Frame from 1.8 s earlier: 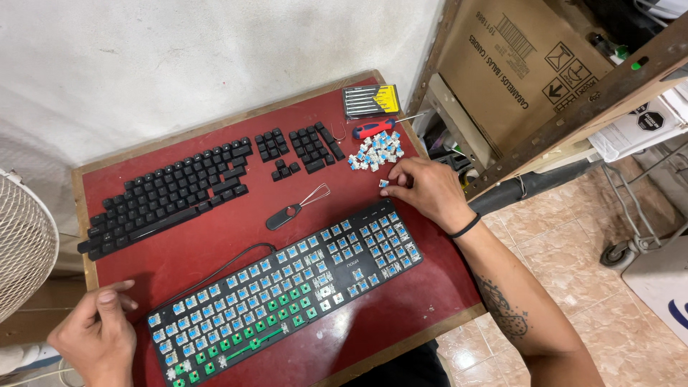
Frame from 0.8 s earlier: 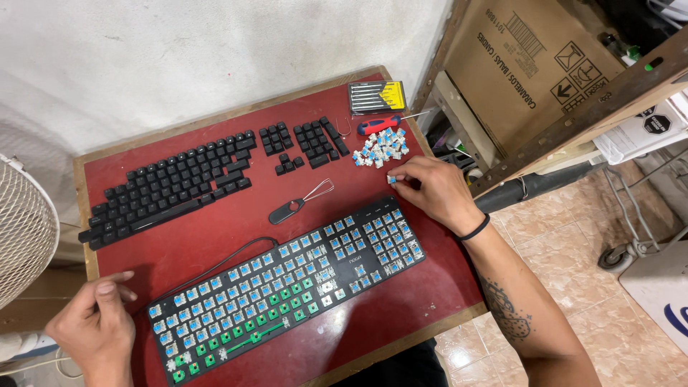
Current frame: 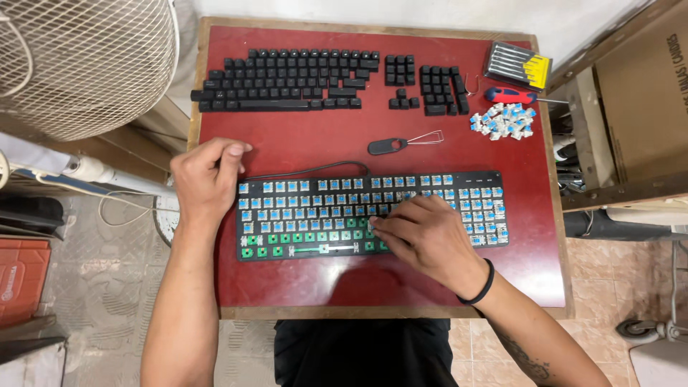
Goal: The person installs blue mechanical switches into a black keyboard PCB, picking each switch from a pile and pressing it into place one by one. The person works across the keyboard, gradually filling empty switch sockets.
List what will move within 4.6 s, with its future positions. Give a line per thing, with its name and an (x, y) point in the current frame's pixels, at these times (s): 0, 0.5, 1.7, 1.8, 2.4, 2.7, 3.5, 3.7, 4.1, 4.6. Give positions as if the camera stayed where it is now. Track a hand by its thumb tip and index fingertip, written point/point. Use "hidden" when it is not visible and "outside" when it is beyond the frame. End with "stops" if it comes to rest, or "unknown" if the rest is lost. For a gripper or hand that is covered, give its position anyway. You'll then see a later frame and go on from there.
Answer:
blue mechanical switch: (373, 221) (353, 220) (351, 223) (354, 223) (347, 226) stops
blue mechanical switch: hidden hidden hidden hidden hidden (524, 137) (519, 146) (522, 156) (520, 159) (500, 167)
left hand: (239, 139)/(253, 149) (240, 139)/(248, 154) (238, 141)/(250, 149) (238, 143)/(250, 151) (228, 141)/(238, 150) (223, 137)/(232, 152) (214, 133)/(225, 145) (212, 133)/(223, 144) (216, 133)/(227, 145) (212, 136)/(225, 154)
right hand: (382, 234)/(383, 233) (354, 230)/(358, 228) (365, 239)/(361, 233) (374, 238)/(369, 232) (558, 139)/(552, 136) (540, 136)/(538, 133) (526, 149)/(537, 137) (540, 161)/(533, 147) (526, 163)/(538, 154) (512, 168)/(522, 156)

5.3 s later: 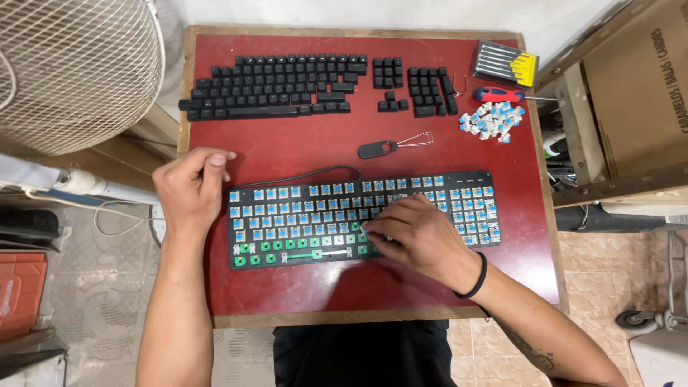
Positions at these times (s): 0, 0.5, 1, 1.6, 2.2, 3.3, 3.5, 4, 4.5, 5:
blue mechanical switch: (365, 227) (357, 224) (355, 226) (367, 227) (350, 229) stops
blue mechanical switch: hidden hidden hidden hidden (511, 138) (511, 159) (508, 162) (507, 160) (412, 216) (367, 225)
left hand: (223, 148)/(238, 157) (221, 149)/(233, 162) (222, 149)/(235, 157) (221, 154)/(236, 162) (215, 151)/(228, 160) (208, 145)/(220, 153) (209, 146)/(220, 153) (203, 146)/(218, 159) (225, 148)/(242, 158) (228, 150)/(238, 161)
right hand: (373, 239)/(374, 233) (359, 237)/(365, 234) (365, 243)/(367, 237) (388, 236)/(385, 231) (527, 142)/(533, 136) (524, 167)/(520, 154) (509, 166)/(507, 156) (514, 166)/(510, 151) (421, 224)/(420, 218) (370, 234)/(374, 230)

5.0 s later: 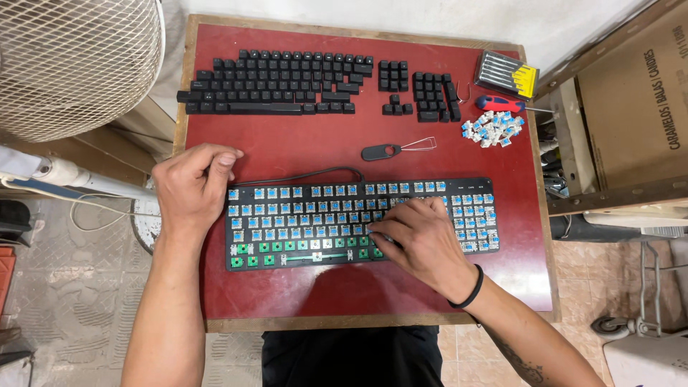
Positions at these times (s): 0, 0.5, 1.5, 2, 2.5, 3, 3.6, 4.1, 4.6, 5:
blue mechanical switch: hidden hidden (521, 156) (509, 151) (501, 168) (384, 229) stops
blue mechanical switch: hidden hidden hidden hidden hidden hidden hidden hidden (494, 145) (471, 138)
left hand: (233, 145)/(242, 158) (231, 146)/(241, 156) (222, 148)/(231, 154) (215, 146)/(224, 167) (214, 144)/(225, 155) (220, 148)/(232, 155) (219, 147)/(229, 156) stops
right hand: (373, 238)/(376, 233) (381, 243)/(382, 241) (531, 156)/(528, 149) (514, 156)/(516, 148) (503, 174)/(509, 167) (389, 238)/(392, 234) (385, 240)/(385, 229) (418, 228)/(414, 216) (491, 155)/(490, 135) (474, 144)/(480, 135)

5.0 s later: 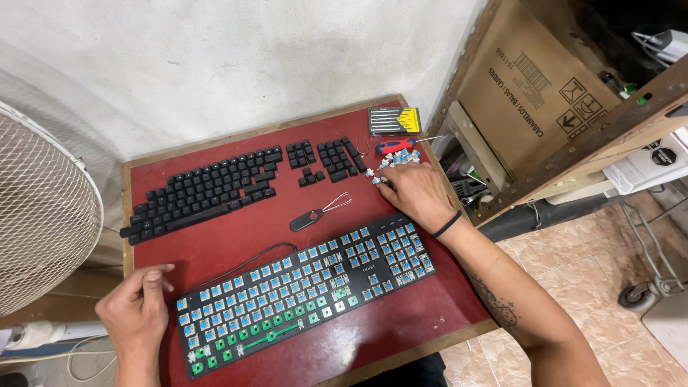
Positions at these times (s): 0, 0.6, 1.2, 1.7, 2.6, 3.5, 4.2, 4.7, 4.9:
blue mechanical switch: (377, 181) (377, 215) (365, 220) (184, 291) (184, 363) (185, 363) hidden hidden hidden
left hand: (153, 268)/(167, 267) (302, 237)/(302, 233) (362, 223)/(357, 215) (186, 297)/(182, 291) (178, 364)/(183, 363) outside/(184, 363) (255, 322)/(246, 298) (335, 206)/(332, 202) (354, 182)/(351, 175)
right hand: (382, 185)/(384, 176) (382, 220)/(376, 208) (380, 218)/(372, 206) (389, 183)/(387, 179) (394, 176)/(391, 177) (389, 180)/(387, 179) (386, 181)/(386, 185) (425, 154)/(410, 176) (424, 153)/(410, 174)

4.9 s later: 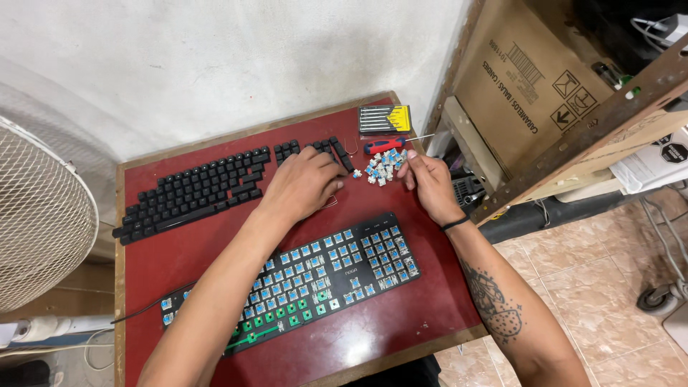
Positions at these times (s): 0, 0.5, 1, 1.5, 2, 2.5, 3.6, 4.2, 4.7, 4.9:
blue mechanical switch: (357, 173) (357, 175) (337, 185) (257, 233) (163, 312) (178, 363) (183, 355) (182, 358) stops
left hand: (340, 184)/(337, 176) (350, 177)/(354, 167) (336, 189)/(329, 183) (255, 232)/(251, 226) (166, 309)/(158, 306) (188, 364)/(166, 360) (187, 360)/(177, 355) (188, 370)/(173, 359) outside/(179, 360) outside/(177, 358)

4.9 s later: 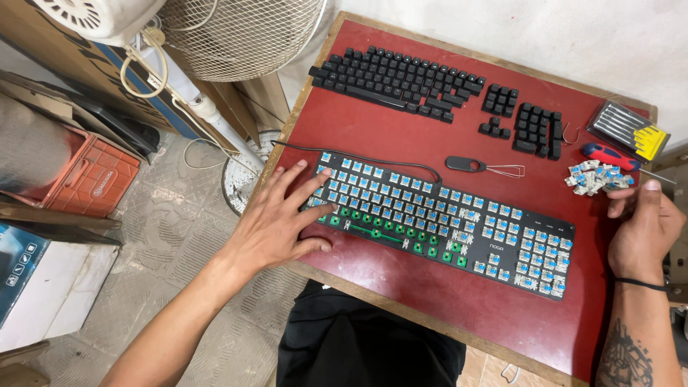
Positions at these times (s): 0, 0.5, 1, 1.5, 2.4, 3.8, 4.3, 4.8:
blue mechanical switch: hidden hidden hidden (575, 175) (551, 183) (343, 208) stops
left hand: (333, 251)/(333, 206) (359, 228)/(360, 199) (531, 199)/(520, 192) (578, 168)/(570, 164) (540, 183)/(548, 173) (342, 218)/(341, 209) (343, 213)/(342, 207) (343, 241)/(340, 206)
right hand: (656, 181)/(612, 194) (679, 192)/(631, 202) (663, 180)/(620, 201) (652, 180)/(614, 200) (655, 180)/(616, 198) (657, 183)/(613, 199) (659, 186)/(615, 201) (662, 185)/(617, 202)

